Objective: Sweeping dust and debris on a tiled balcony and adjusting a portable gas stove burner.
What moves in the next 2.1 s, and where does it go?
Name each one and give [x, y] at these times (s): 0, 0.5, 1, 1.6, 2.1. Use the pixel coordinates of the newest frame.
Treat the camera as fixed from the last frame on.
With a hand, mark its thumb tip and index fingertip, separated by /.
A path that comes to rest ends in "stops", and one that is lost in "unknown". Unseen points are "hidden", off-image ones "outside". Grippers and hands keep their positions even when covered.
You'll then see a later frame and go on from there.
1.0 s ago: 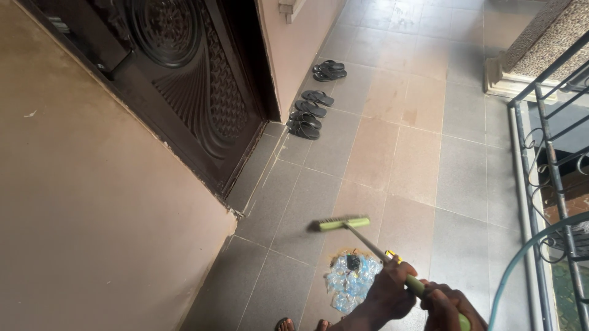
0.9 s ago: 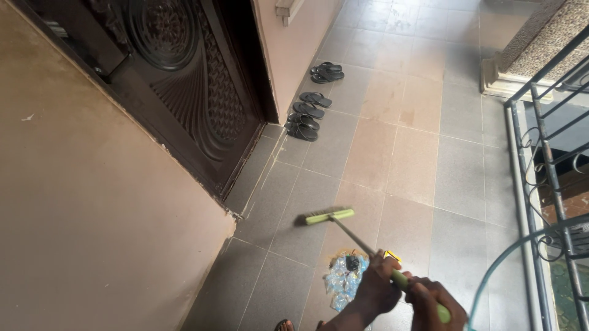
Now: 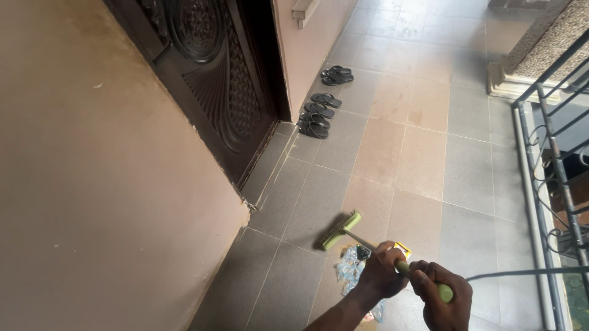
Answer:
green long-handled broom: [361, 241] outside outside outside outside
left hand: [408, 268]/[400, 263] outside outside outside outside
right hand: [417, 271]/[428, 291] outside outside outside outside

